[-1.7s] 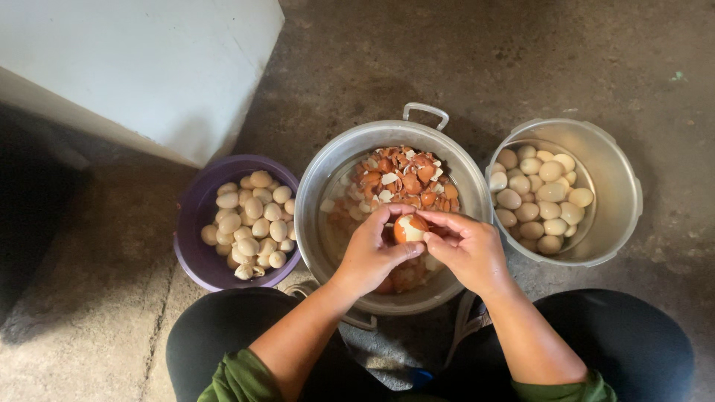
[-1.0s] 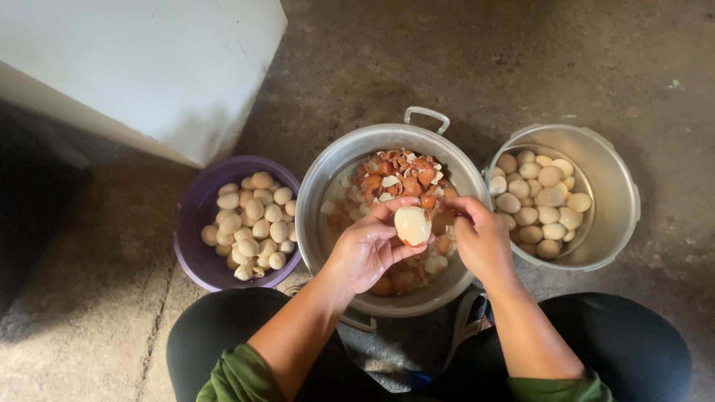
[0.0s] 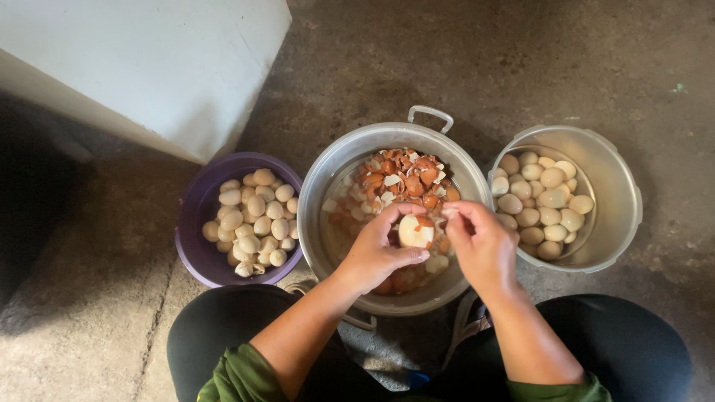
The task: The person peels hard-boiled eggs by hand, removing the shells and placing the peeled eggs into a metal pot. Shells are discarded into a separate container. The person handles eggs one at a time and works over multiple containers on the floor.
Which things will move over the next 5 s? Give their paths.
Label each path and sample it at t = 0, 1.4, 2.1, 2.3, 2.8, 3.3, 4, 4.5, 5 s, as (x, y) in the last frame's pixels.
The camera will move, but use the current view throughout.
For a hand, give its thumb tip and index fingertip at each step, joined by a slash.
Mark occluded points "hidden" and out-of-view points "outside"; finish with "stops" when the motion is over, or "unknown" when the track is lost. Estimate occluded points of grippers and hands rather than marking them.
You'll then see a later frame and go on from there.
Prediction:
hard-boiled egg: (416, 231) (408, 228) (410, 227) (407, 228) (401, 221) (390, 214) (408, 237) (485, 210) hidden
left hand: (426, 258)/(423, 214) (420, 240)/(414, 215) (396, 213)/(406, 206) (393, 214)/(409, 208) (381, 204)/(409, 219) (376, 201)/(392, 194) (386, 219)/(390, 222) (382, 274)/(380, 271) (397, 276)/(399, 270)
right hand: (452, 216)/(448, 205) (426, 244)/(424, 217) (424, 244)/(426, 214) (416, 248)/(422, 217) (444, 228)/(447, 208) (413, 250)/(417, 249) (422, 207)/(400, 218) (517, 207)/(481, 196) (475, 229)/(439, 229)

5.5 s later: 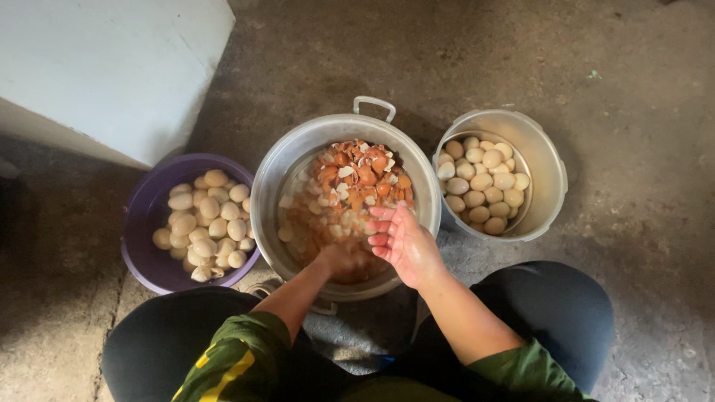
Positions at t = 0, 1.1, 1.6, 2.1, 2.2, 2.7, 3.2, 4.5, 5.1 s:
hard-boiled egg: hidden (368, 211) (368, 204) (369, 204) (370, 203) (371, 201) (378, 201) stops
left hand: (363, 280)/(366, 269) (375, 231)/(368, 203) (371, 223)/(372, 185) (373, 225)/(375, 188) (374, 223)/(374, 186) (379, 224)/(377, 185) (385, 225)/(385, 184) (383, 218)/(383, 186) (380, 221)/(380, 188)
right hand: (403, 203)/(374, 213) (388, 206)/(383, 196) (380, 213)/(380, 199) (383, 218)/(387, 210) (386, 219)/(390, 212) (383, 216)/(386, 201) (393, 212)/(398, 191) (394, 208)/(390, 186) (392, 207)/(390, 188)

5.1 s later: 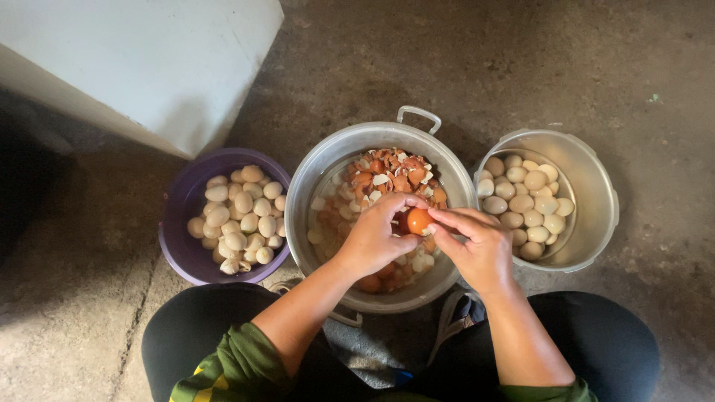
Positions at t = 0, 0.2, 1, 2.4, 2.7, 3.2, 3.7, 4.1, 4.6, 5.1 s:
left hand: (419, 240)/(422, 206) (416, 237)/(422, 203) (416, 239)/(422, 207) (432, 240)/(429, 200) (433, 240)/(429, 199) (433, 238)/(427, 195) (428, 238)/(427, 200) (432, 238)/(427, 202) stops
right hand: (433, 227)/(434, 208) (436, 227)/(434, 208) (438, 224)/(439, 212) (451, 219)/(447, 208) (440, 230)/(440, 207) (448, 224)/(442, 204) (441, 226)/(443, 204) (453, 220)/(449, 206) (437, 230)/(441, 200) (453, 225)/(446, 203)

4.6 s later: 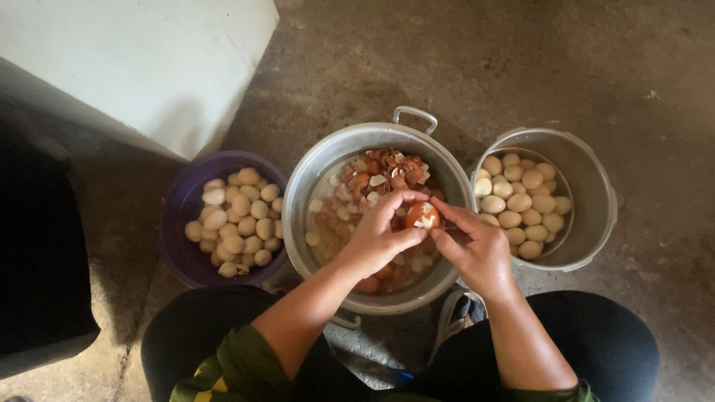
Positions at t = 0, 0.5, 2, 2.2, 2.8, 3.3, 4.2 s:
hard-boiled egg: (421, 217) (422, 220) (420, 224) (421, 224) hidden hidden (395, 227)
left hand: (428, 234)/(426, 201) (431, 234)/(430, 205) (430, 246)/(428, 208) (432, 245)/(430, 207) (358, 226)/(349, 223) (382, 276)/(382, 266) (409, 249)/(397, 209)
right hand: (433, 231)/(437, 200) (450, 226)/(443, 204) (442, 221)/(443, 209) (454, 214)/(458, 202) (409, 234)/(409, 233) (409, 236)/(409, 229) (412, 234)/(413, 222)

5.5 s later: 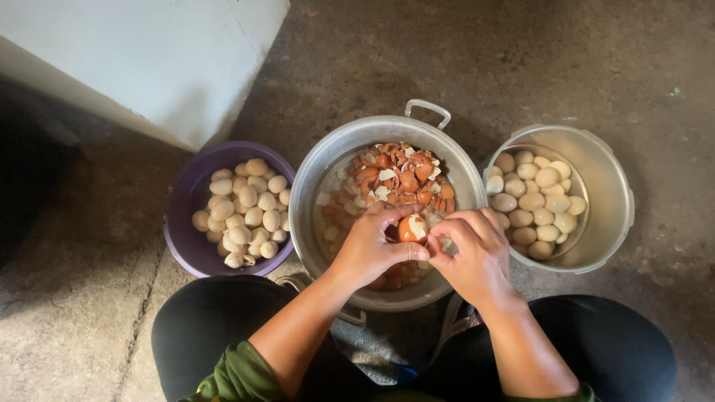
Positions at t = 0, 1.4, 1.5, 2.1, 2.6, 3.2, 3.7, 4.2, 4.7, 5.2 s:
hard-boiled egg: (412, 229) (416, 232) (414, 230) (416, 231) (416, 225) (416, 224) (414, 223) (415, 225) (408, 213) (412, 220)
left hand: (429, 261)/(419, 207) (414, 242)/(421, 212) (413, 239)/(421, 210) (420, 249)/(421, 218) (412, 238)/(422, 203) (418, 244)/(419, 207) (417, 242)/(419, 206) (417, 244)/(420, 207) (405, 230)/(415, 193) (424, 244)/(415, 202)
right hand: (431, 239)/(438, 233) (449, 220)/(455, 212) (448, 218)/(453, 209) (434, 235)/(444, 225) (447, 219)/(447, 210) (435, 239)/(435, 210) (434, 236)/(435, 209) (441, 233)/(438, 213) (452, 225)/(442, 212) (429, 235)/(433, 213)

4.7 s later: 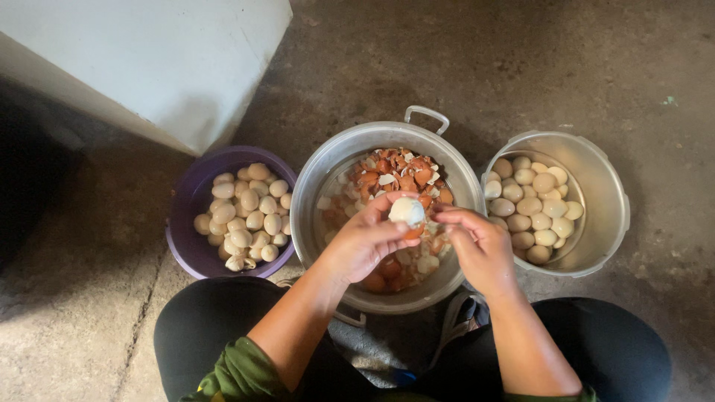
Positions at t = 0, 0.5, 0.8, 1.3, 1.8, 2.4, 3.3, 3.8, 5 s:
hard-boiled egg: (408, 216) (411, 222) (409, 221) (411, 224) (414, 226) (417, 231) (415, 229) (411, 227) (407, 224)
left hand: (405, 232)/(415, 196) (423, 246)/(415, 204) (424, 243)/(411, 203) (425, 246)/(413, 206) (425, 247)/(426, 211) (422, 254)/(431, 210) (422, 249)/(426, 213) (422, 249)/(422, 212) (423, 240)/(417, 213)
right hand: (452, 228)/(441, 216) (428, 237)/(432, 216) (430, 235)/(432, 211) (437, 235)/(437, 215) (434, 240)/(433, 214) (449, 228)/(442, 213) (447, 236)/(462, 224) (437, 241)/(437, 219) (428, 242)/(425, 220)

